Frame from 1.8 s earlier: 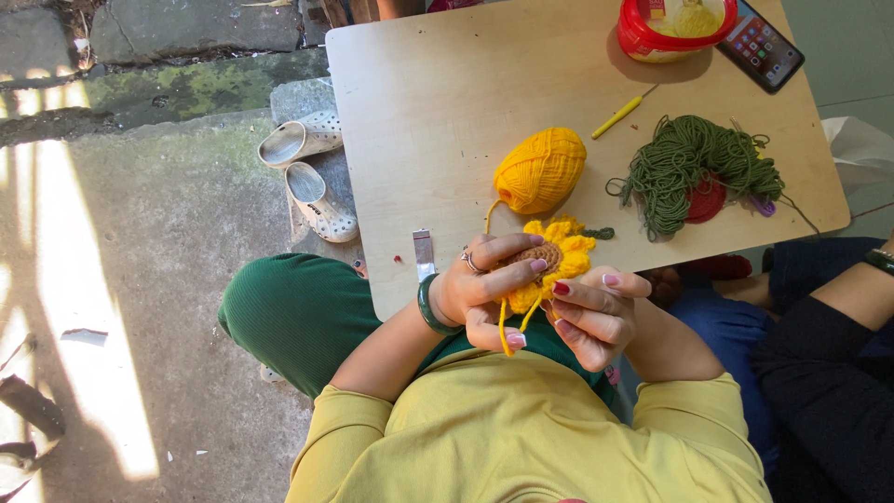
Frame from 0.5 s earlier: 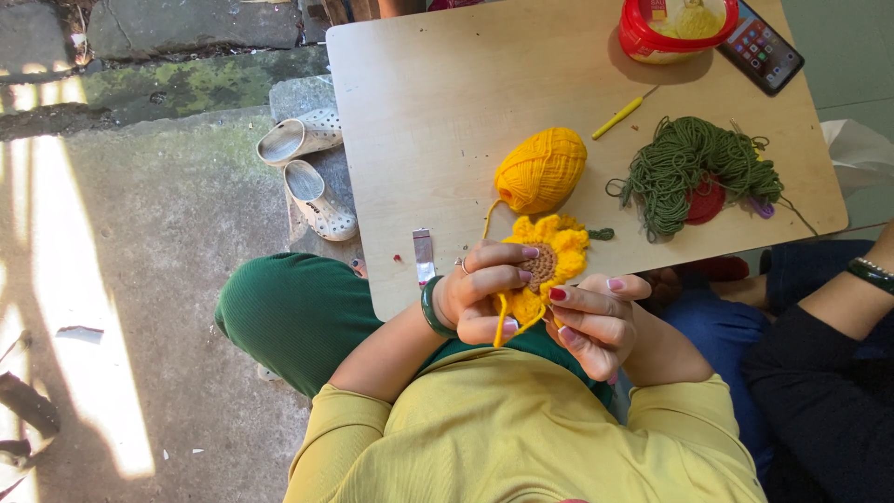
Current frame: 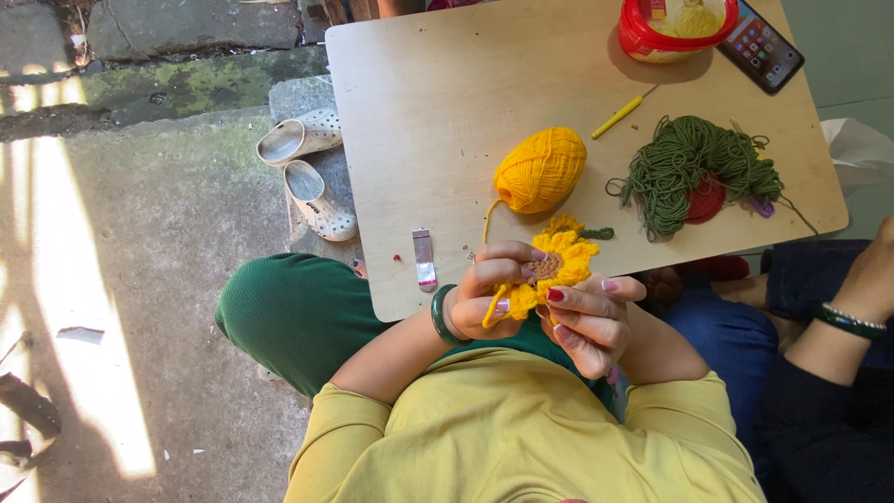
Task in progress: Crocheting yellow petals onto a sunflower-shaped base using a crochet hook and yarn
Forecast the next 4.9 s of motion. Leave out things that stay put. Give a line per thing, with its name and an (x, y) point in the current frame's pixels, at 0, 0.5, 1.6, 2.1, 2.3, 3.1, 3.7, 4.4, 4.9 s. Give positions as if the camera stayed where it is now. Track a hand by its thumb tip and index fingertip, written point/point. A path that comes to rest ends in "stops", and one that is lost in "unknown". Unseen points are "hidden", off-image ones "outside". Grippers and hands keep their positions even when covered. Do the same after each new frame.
yellow crocheted sunflower with brown center: (546, 267) (545, 260) (534, 260) (556, 274) (556, 275) (533, 258) (528, 236) (541, 230) (560, 235)
yellow-handled crochet hook: hidden hidden (575, 349) (576, 353) (577, 355) (579, 362) (578, 326) (635, 273) (626, 203)
left hand: (533, 302)/(512, 317) (535, 299)/(515, 308) (542, 315)/(539, 360) (547, 320)/(514, 339) (548, 321)/(512, 341) (538, 320)/(523, 344) (545, 290)/(556, 310) (537, 297)/(554, 294) (562, 247)/(537, 184)
right hand: (535, 316)/(557, 336) (549, 311)/(562, 329) (542, 338)/(561, 332) (550, 335)/(569, 340) (554, 334)/(573, 345) (544, 331)/(566, 338) (555, 304)/(576, 304) (590, 264)/(614, 259) (613, 216)/(621, 205)

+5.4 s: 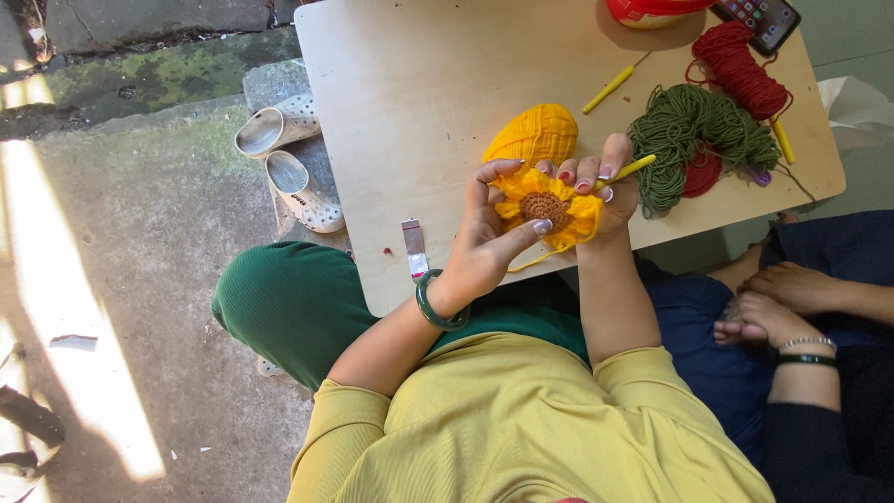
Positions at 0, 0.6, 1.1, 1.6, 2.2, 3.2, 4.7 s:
yellow crocheted sunflower with brown center: (545, 211) (536, 210) (536, 208) (538, 211) (549, 238) (532, 262) (533, 246)
yellow-handled crochet hook: (619, 173) (625, 189) (604, 249) (579, 306) (576, 306) hidden (625, 278)
left hand: (543, 223)/(514, 161) (524, 221)/(507, 162) (532, 227)/(529, 177) (522, 230)/(530, 226) (528, 246)/(533, 249) (523, 284)/(506, 281) (508, 235)/(502, 225)
right hand: (601, 196)/(609, 181) (596, 207)/(611, 195) (547, 233)/(574, 237) (543, 267)/(554, 283) (549, 277)/(564, 281) (562, 295)/(556, 321) (582, 266)/(608, 264)

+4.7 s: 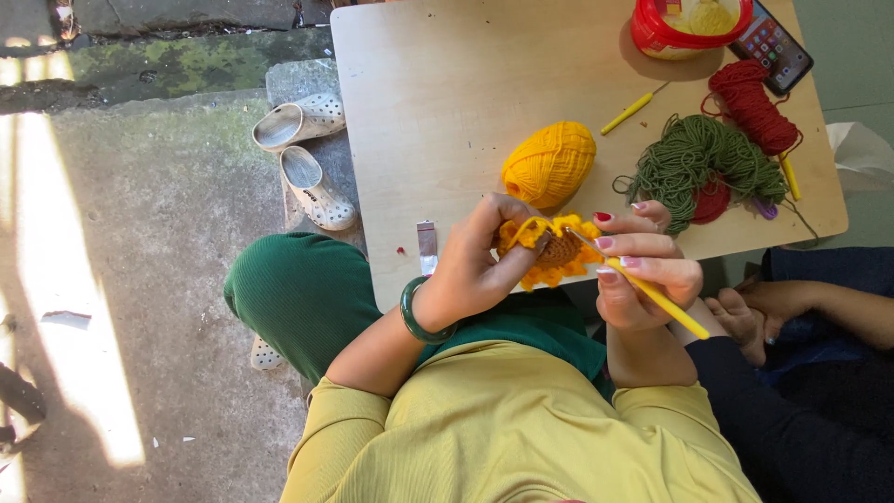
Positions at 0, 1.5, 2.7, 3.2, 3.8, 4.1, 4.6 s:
yellow crocheted sunflower with brown center: (555, 249) (546, 260) (580, 224) (554, 212) (572, 179) (560, 179) (544, 203)
yellow-handled crochet hook: (643, 286) (637, 283) (645, 240) (624, 235) (645, 207) (641, 183) (610, 188)
left hand: (531, 236)/(527, 225) (543, 224)/(558, 220) (551, 272)/(548, 264) (556, 228)/(520, 199) (552, 222)/(566, 219) (559, 218)/(569, 218) (525, 194)/(535, 162)
right hand: (600, 272)/(626, 272) (583, 264)/(602, 261) (615, 215)/(633, 220) (590, 214)/(612, 216) (619, 184)/(635, 188) (620, 168)/(633, 165) (598, 185)/(605, 180)

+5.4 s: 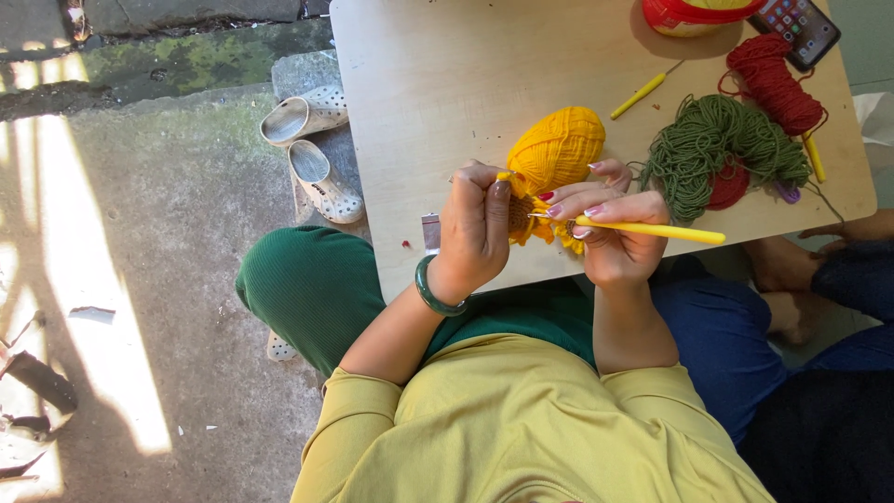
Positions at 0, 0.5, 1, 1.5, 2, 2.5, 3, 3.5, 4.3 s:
yellow crocheted sunflower with brown center: (525, 212) (529, 188) (537, 201) (556, 213) (573, 227) (576, 236) (574, 249) (571, 247) (566, 244)
yellow-handled crochet hook: (638, 228) (631, 253) (655, 241) (651, 284) (619, 312) (614, 320) (607, 330) (598, 332) (595, 330)
left hand: (492, 185)/(503, 185) (512, 177)/(521, 177) (521, 185)/(531, 186) (534, 204)/(545, 205) (541, 226)/(555, 228) (538, 247)/(550, 247) (537, 267)/(547, 271) (556, 271)/(563, 248) (554, 260)/(559, 248)
right hand: (578, 229)/(593, 223) (569, 225)/(582, 228) (598, 229)/(611, 228) (599, 261)/(621, 256) (586, 285)/(607, 292) (569, 292)/(603, 304) (568, 302)/(601, 316) (557, 302)/(588, 318) (558, 295)/(584, 315)

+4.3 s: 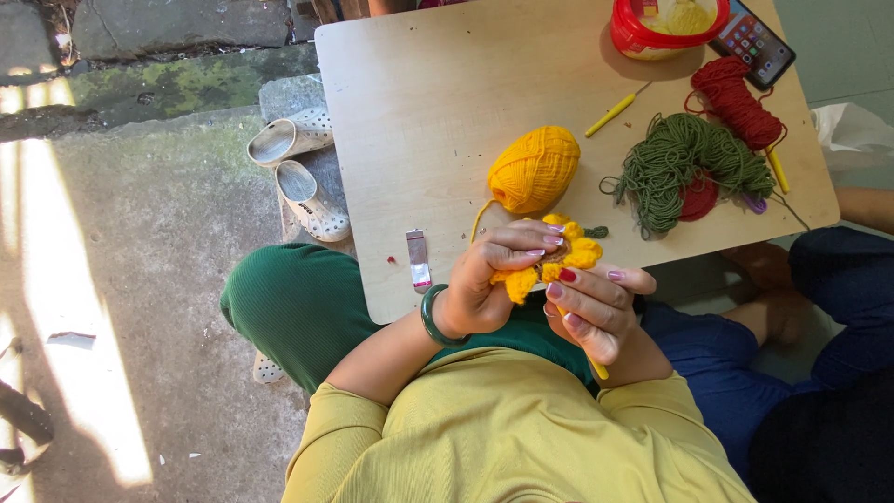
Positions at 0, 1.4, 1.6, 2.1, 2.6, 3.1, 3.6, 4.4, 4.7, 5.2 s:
yellow crocheted sunflower with brown center: (549, 256) (545, 227) (551, 238) (541, 224) (537, 225) (544, 219) (541, 228) (531, 234) (527, 228) (540, 223)
yellow-handled crochet hook: (581, 340) (609, 289) (586, 305) (621, 274) (617, 273) (588, 302) (576, 320) (637, 236) (632, 257) (610, 306)
left hand: (539, 271)/(543, 260) (549, 250)/(542, 238) (552, 257)/(544, 244) (522, 220)/(535, 213) (527, 229)/(535, 216) (538, 231)/(535, 214) (542, 265)/(534, 241) (517, 215)/(527, 204) (535, 240)/(531, 215) (526, 247)/(530, 244)
right hand: (544, 306)/(570, 325) (559, 280)/(585, 276) (544, 283)/(574, 289) (565, 253)/(588, 247) (562, 247)/(584, 247) (547, 267)/(563, 269) (541, 295)/(558, 303) (575, 229)/(595, 220) (569, 245)/(591, 238) (555, 274)/(551, 275)

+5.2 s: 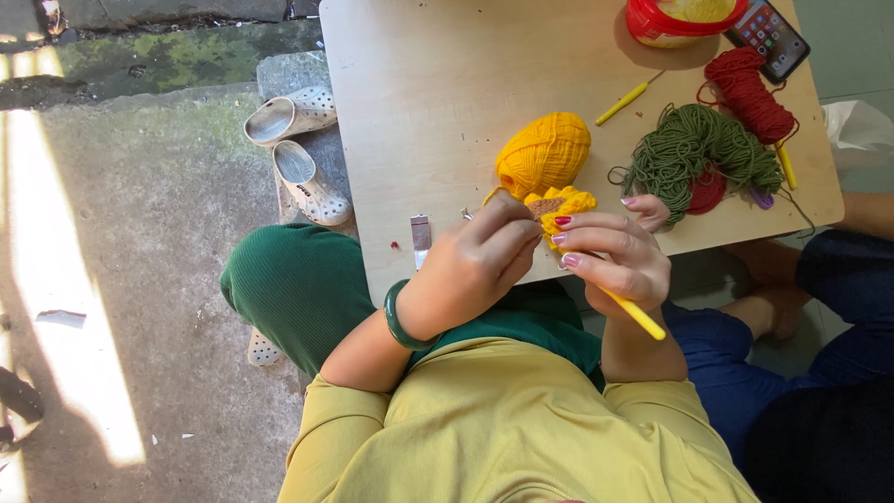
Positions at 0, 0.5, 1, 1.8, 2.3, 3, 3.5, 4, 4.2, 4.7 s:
yellow crocheted sunflower with brown center: (550, 211) (553, 215) (541, 224) (544, 220) (540, 219) (529, 220) (537, 218) (553, 218) (530, 219) (510, 206)
yellow-handled crochet hook: (619, 298) (610, 302) (646, 257) (580, 309) (570, 310) (576, 308) (604, 290) (609, 291) (585, 291) (567, 300)
left hand: (535, 235)/(539, 233) (532, 242)/(545, 229) (547, 245)/(555, 204) (532, 231)/(531, 214) (520, 221)/(521, 210) (508, 216)/(515, 209) (525, 221)/(535, 207) (518, 218)/(551, 200) (511, 225)/(519, 207) (508, 239)/(502, 239)
right hand: (563, 264)/(560, 265) (556, 275)/(550, 271) (572, 240)/(592, 239) (549, 267)/(551, 278) (540, 267)/(537, 274) (540, 260)/(541, 274) (557, 260)/(579, 260) (562, 253)/(576, 256) (541, 255)/(554, 258) (525, 273)/(555, 275)

